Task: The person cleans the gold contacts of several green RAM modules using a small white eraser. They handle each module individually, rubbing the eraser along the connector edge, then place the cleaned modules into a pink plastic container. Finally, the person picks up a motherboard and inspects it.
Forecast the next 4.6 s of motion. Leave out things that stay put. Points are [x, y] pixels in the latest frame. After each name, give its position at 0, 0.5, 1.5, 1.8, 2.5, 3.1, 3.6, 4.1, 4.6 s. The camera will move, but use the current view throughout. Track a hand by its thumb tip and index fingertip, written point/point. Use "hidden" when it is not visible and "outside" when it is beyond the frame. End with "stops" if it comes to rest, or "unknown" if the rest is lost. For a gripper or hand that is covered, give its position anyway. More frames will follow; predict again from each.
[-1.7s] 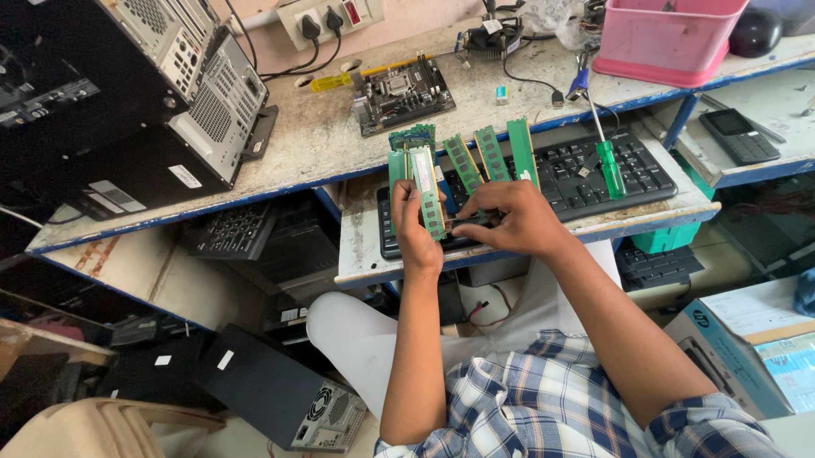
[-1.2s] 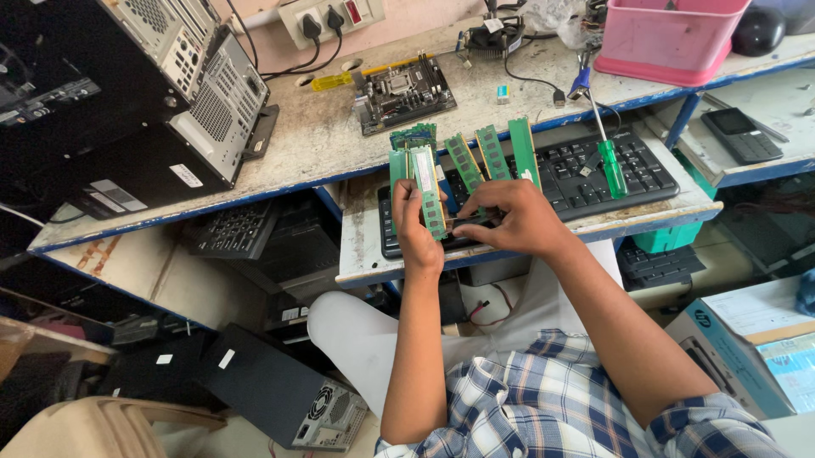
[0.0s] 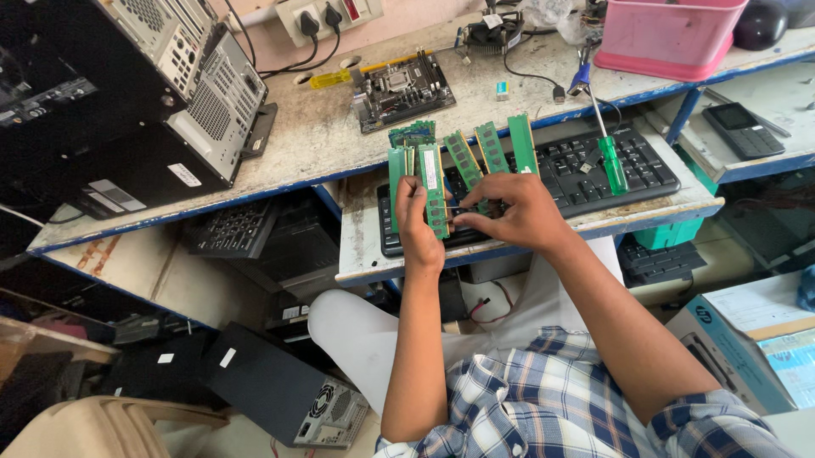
green RAM module: [433, 191] [434, 191] [437, 189] [437, 190] [443, 191] [442, 191] [443, 192] [449, 190] [448, 188]
thin metal tweezers: [465, 207] [465, 210] [461, 200] [466, 198] [472, 184] [474, 187] [472, 184] [474, 184] [466, 190]
small white label sticker: [430, 169] [430, 170] [434, 167] [434, 168] [442, 169] [440, 169] [443, 169] stops
right hand: [461, 226]/[465, 205] [460, 227]/[467, 209] [464, 213]/[470, 199] [464, 214]/[473, 194] [466, 198]/[481, 181] [468, 195]/[475, 183] [473, 189]/[472, 178] [477, 188]/[477, 180] [477, 194]/[474, 188]

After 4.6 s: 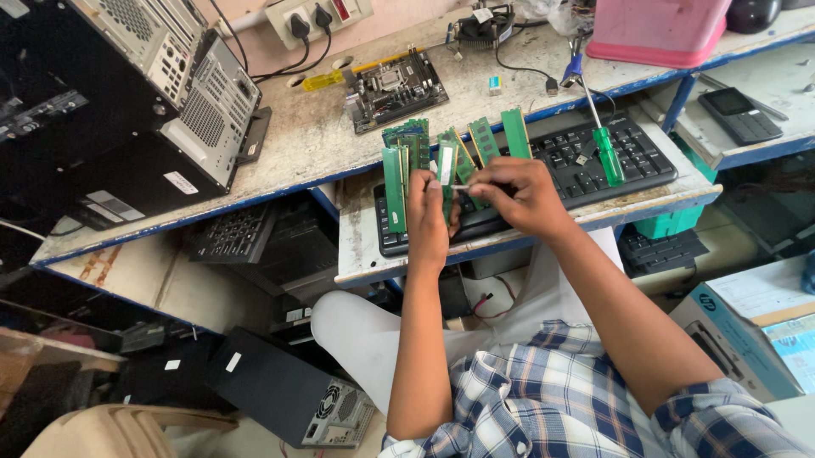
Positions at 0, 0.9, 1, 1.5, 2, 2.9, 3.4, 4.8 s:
thin metal tweezers: [463, 187] [470, 178] [471, 179] [475, 170] [469, 178] stops
right hand: [474, 191]/[471, 185] [474, 182]/[476, 174] [475, 181]/[476, 174] [482, 173]/[479, 169] [473, 181]/[474, 175] [473, 181]/[471, 184] [466, 194]/[468, 178] [470, 189]/[469, 179]

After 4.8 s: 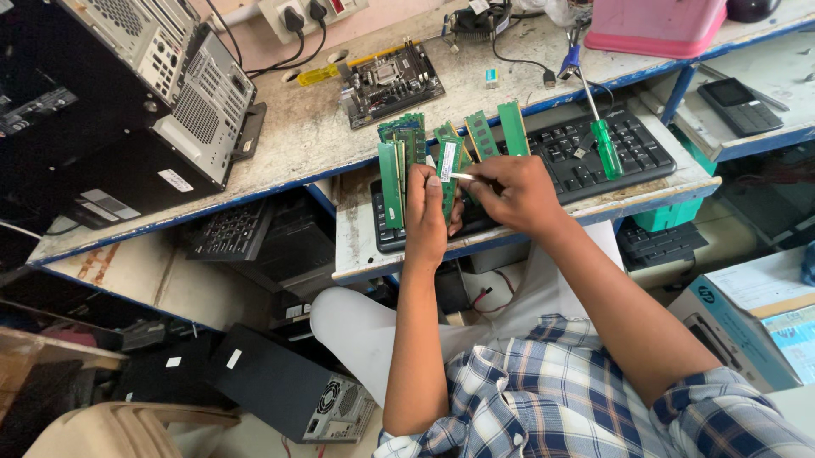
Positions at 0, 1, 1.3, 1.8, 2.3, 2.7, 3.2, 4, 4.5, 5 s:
green RAM module: [448, 182] [455, 181] [451, 182] [447, 180] [454, 180] [458, 180] [461, 182] [464, 184] stops
thin metal tweezers: [470, 177] [479, 174] [478, 173] [478, 171] [482, 171] [482, 175] [485, 174] [491, 162] stops
small white label sticker: [448, 162] [456, 161] [453, 160] [448, 158] [455, 160] [461, 160] [466, 156] [473, 156] [473, 157] [479, 160]
left hand: [434, 176]/[441, 186] [437, 179]/[449, 186] [435, 177]/[444, 185] [431, 175]/[441, 184] [438, 178]/[447, 187] [444, 178]/[451, 187] [447, 177]/[453, 187] [450, 178]/[456, 187] [453, 179]/[457, 189] [456, 181]/[459, 190]
right hand: [468, 184]/[467, 174] [471, 183]/[475, 183] [469, 183]/[471, 180] [472, 180]/[477, 181] [473, 177]/[483, 178] [466, 188]/[480, 176] [466, 185]/[482, 171] [477, 171]/[481, 165] [478, 170]/[477, 161] [485, 166]/[485, 163]

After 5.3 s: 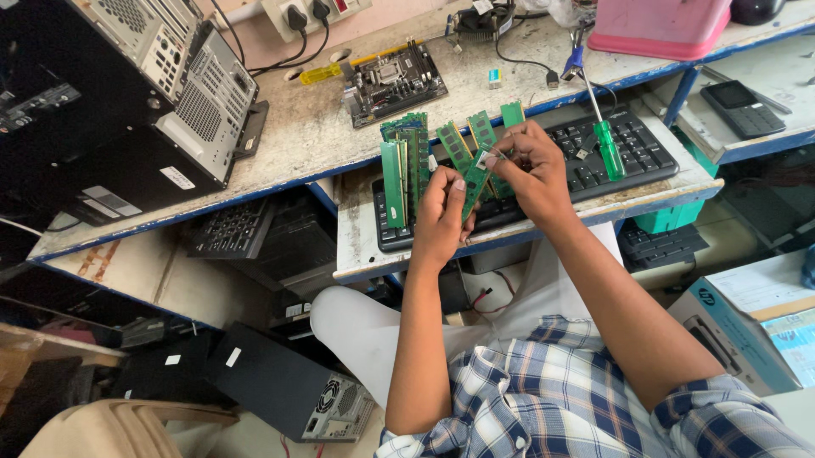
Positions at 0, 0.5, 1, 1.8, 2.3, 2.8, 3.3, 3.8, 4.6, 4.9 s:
green RAM module: [475, 183] [470, 182] [464, 179] [463, 178] [461, 177] [461, 178] [462, 176] [466, 181] [474, 176] [511, 175]
thin metal tweezers: [509, 158] [501, 168] [492, 179] [492, 179] [491, 180] [498, 175] [498, 171] [511, 162] hidden hidden
small white label sticker: [488, 160] [479, 158] [469, 155] [467, 153] [463, 152] [465, 149] [464, 148] [479, 150] hidden hidden
left hand: [462, 181]/[466, 190] [459, 180]/[463, 189] [455, 180]/[458, 187] [453, 179]/[456, 186] [451, 180]/[455, 187] [450, 180]/[453, 188] [451, 179]/[453, 187] [454, 180]/[456, 186] [457, 178]/[459, 181] [497, 183]/[495, 179]
right hand: [490, 163]/[493, 159] [487, 163]/[490, 153] [482, 164]/[481, 154] [482, 166]/[480, 154] [482, 166]/[477, 154] [485, 161]/[481, 146] [486, 161]/[481, 147] [496, 150]/[497, 145] [544, 172]/[544, 165] [626, 288]/[627, 277]

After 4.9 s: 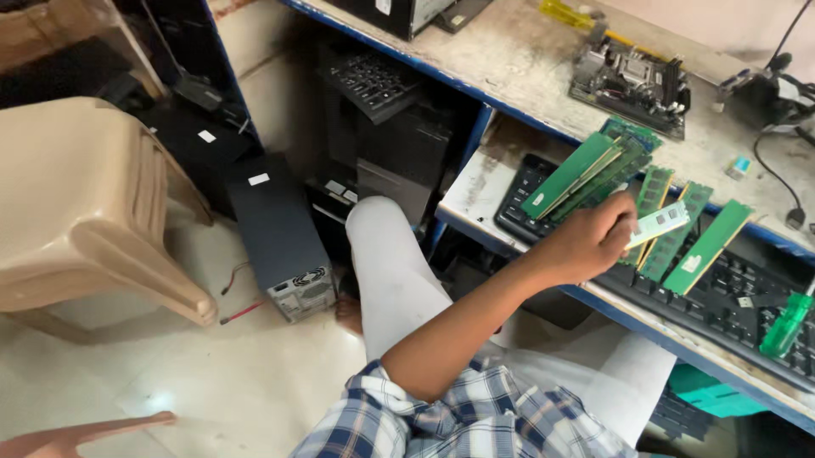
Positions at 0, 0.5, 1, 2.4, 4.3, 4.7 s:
green RAM module: [647, 228] [580, 223] [587, 214] [588, 189] hidden hidden
left hand: [628, 227]/[625, 222] [565, 221]/[559, 223] [572, 215]/[569, 216] [600, 208]/[597, 199] unknown

